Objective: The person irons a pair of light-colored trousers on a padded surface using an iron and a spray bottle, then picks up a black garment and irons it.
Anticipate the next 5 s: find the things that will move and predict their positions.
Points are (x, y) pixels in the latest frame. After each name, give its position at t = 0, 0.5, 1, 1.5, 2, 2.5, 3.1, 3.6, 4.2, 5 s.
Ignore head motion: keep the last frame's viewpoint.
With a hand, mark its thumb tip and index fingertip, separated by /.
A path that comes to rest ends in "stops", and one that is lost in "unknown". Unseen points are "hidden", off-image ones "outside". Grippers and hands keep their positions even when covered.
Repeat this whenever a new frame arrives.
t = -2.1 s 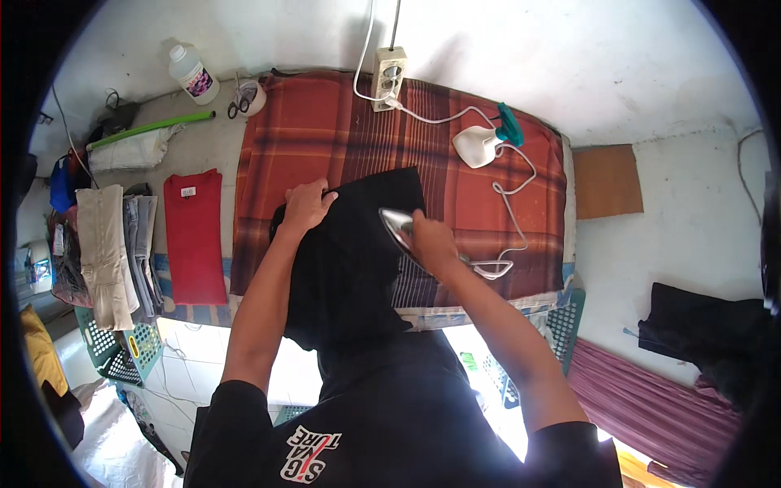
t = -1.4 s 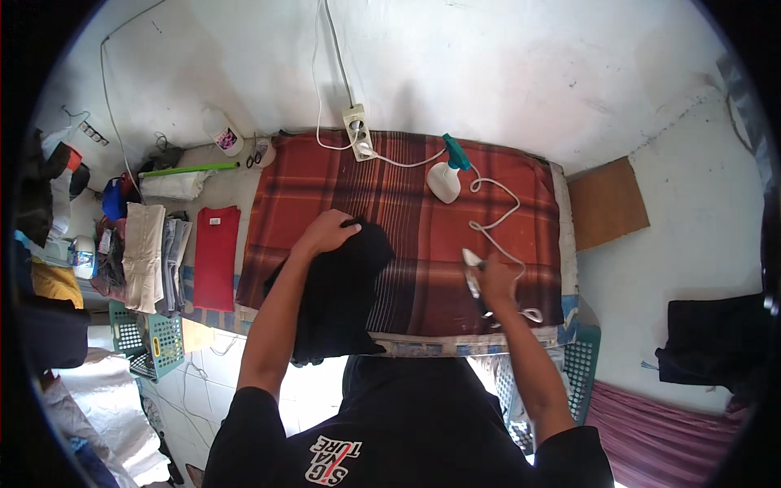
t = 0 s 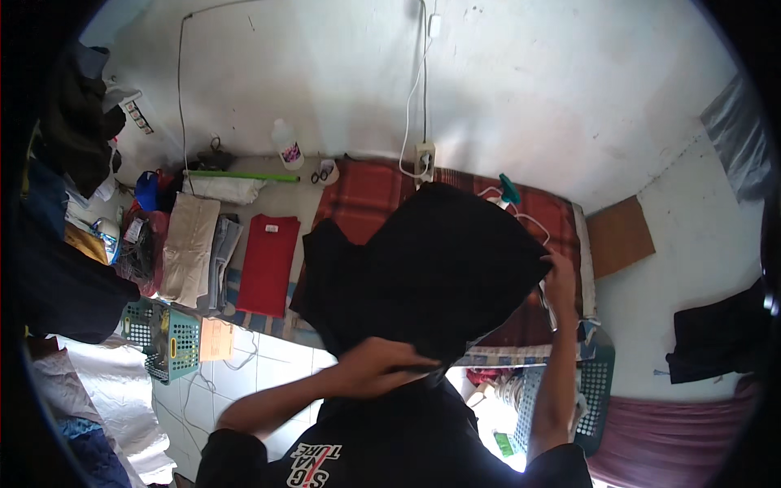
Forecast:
black garment: (421, 271) (404, 285) (410, 288) (554, 253) (541, 148) (501, 155) (516, 186) (462, 216) (447, 221) (436, 303)
left hand: (413, 382)/(433, 364) (309, 286)/(298, 286) (286, 277)/(295, 275) (485, 374)/(476, 301) (449, 232)/(460, 211) (402, 244)/(396, 199) (406, 235)/(400, 223) (256, 193)/(255, 161) (223, 154)/(221, 143) (301, 359)/(301, 352)
right hand: (546, 264)/(540, 255) (435, 372)/(447, 373) (511, 355)/(495, 350) (622, 253)/(561, 221) (673, 191)/(549, 126) (666, 143)/(517, 88) (704, 140)/(604, 87) (661, 158)/(617, 159) (639, 151)/(596, 148) (571, 337)/(554, 331)

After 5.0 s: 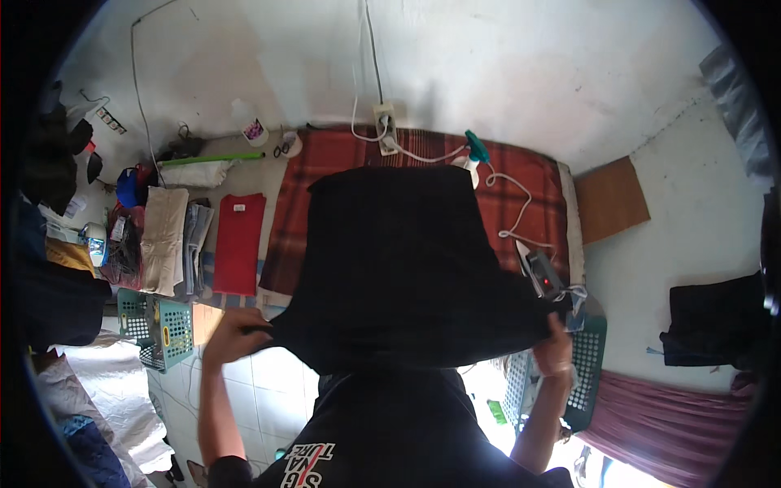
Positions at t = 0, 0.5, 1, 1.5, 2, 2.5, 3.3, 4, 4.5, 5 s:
black garment: (397, 274) (385, 280) (385, 264) (391, 270) (388, 274) (392, 279) (389, 281) (397, 300) (400, 328) (399, 355)
left hand: (264, 336)/(265, 329) (307, 363)/(302, 358) (307, 314)/(297, 309) (306, 321)/(309, 323) (311, 326)/(313, 325) (313, 328)/(312, 333) (291, 334)/(299, 332) (292, 333)/(304, 328) (294, 340)/(311, 340) (295, 337)/(312, 339)
right hand: (553, 312)/(535, 305) (473, 373)/(462, 375) (463, 328)/(469, 323) (475, 326)/(469, 327) (490, 321)/(484, 322) (485, 326)/(478, 325) (499, 328)/(487, 326) (505, 328)/(491, 327) (505, 337)/(488, 338) (511, 343)/(494, 344)

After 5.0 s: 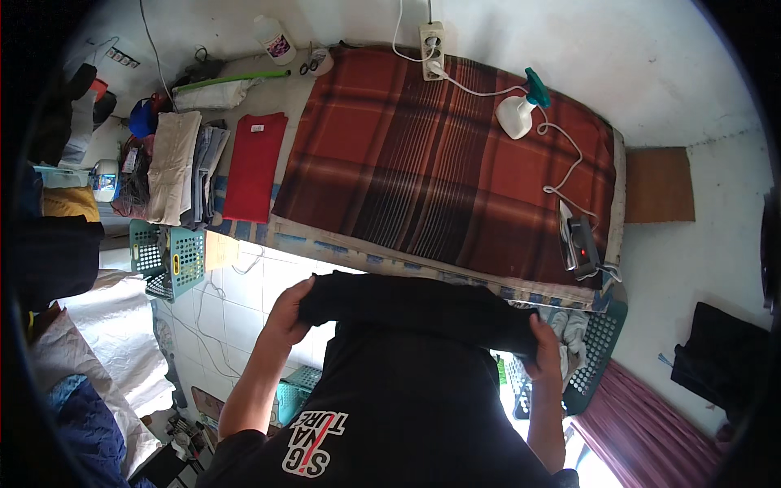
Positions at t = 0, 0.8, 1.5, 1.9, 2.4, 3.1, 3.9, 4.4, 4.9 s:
black garment: (417, 307) (421, 306) (427, 296) (429, 303) (429, 257) (410, 207) (407, 199) stops
corded clothes iron: (577, 240) (577, 240) (577, 240) (577, 240) (577, 240) (577, 240) (577, 240) (578, 230) (484, 205)
left hand: (304, 275)/(323, 278) (308, 281)/(329, 284) (292, 277)/(314, 269) (297, 277)/(306, 267) (234, 227)/(239, 219) (207, 113)/(208, 110) (316, 253)/(302, 251) (292, 247)/(287, 239) (382, 185)/(371, 151)
right hand: (538, 314)/(520, 310) (529, 330)/(509, 327) (559, 336)/(544, 320) (576, 330)/(566, 315) (631, 300)/(627, 288) (619, 209)/(613, 206) (474, 282)/(484, 284) (572, 238)/(596, 233) (484, 224)/(501, 223)

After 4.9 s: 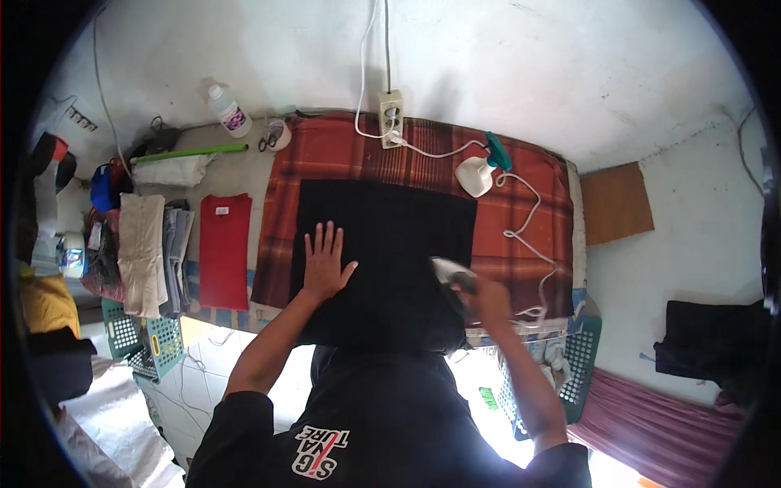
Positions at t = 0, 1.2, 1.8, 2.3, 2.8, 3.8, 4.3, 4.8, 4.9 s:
corded clothes iron: (461, 284) (407, 194) (335, 218) (287, 238) (267, 272) (274, 305) (296, 202) (376, 314) (408, 325)
left hand: (354, 261)/(339, 229) (320, 183)/(309, 176) (309, 175)/(300, 168) (299, 334)/(293, 338) (291, 338)/(287, 341) (289, 341)/(288, 343) (292, 343)/(287, 341) (315, 314)/(293, 300) (313, 314)/(291, 301)
right hand: (457, 286)/(472, 281) (413, 226)/(431, 222) (355, 250)/(366, 238) (335, 265)/(341, 250) (320, 275)/(323, 254) (311, 300)/(307, 281) (319, 190)/(328, 172) (418, 297)/(416, 289) (448, 303)/(445, 294)

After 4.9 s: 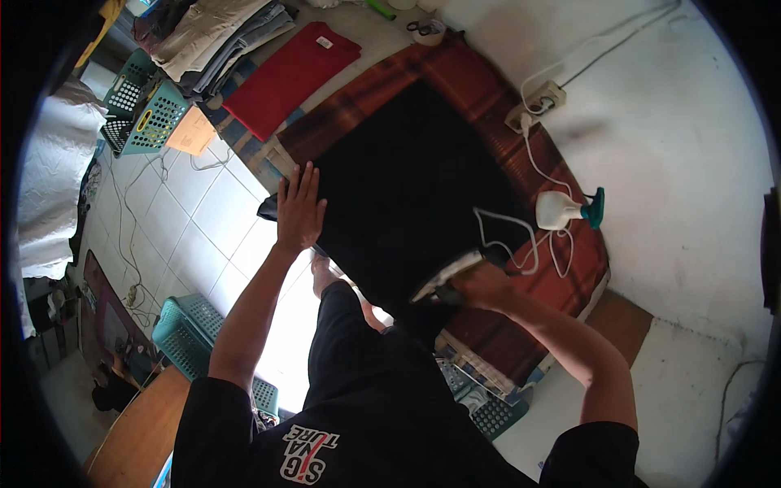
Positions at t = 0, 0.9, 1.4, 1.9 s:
corded clothes iron: (448, 279) (443, 276) (433, 285) (423, 238)
left hand: (323, 198)/(315, 168) (352, 186)/(343, 155) (349, 135)/(341, 132) (409, 151)/(422, 127)
right hand: (452, 291)/(454, 282) (440, 282)/(456, 277) (429, 295)/(442, 291) (418, 241)/(430, 245)

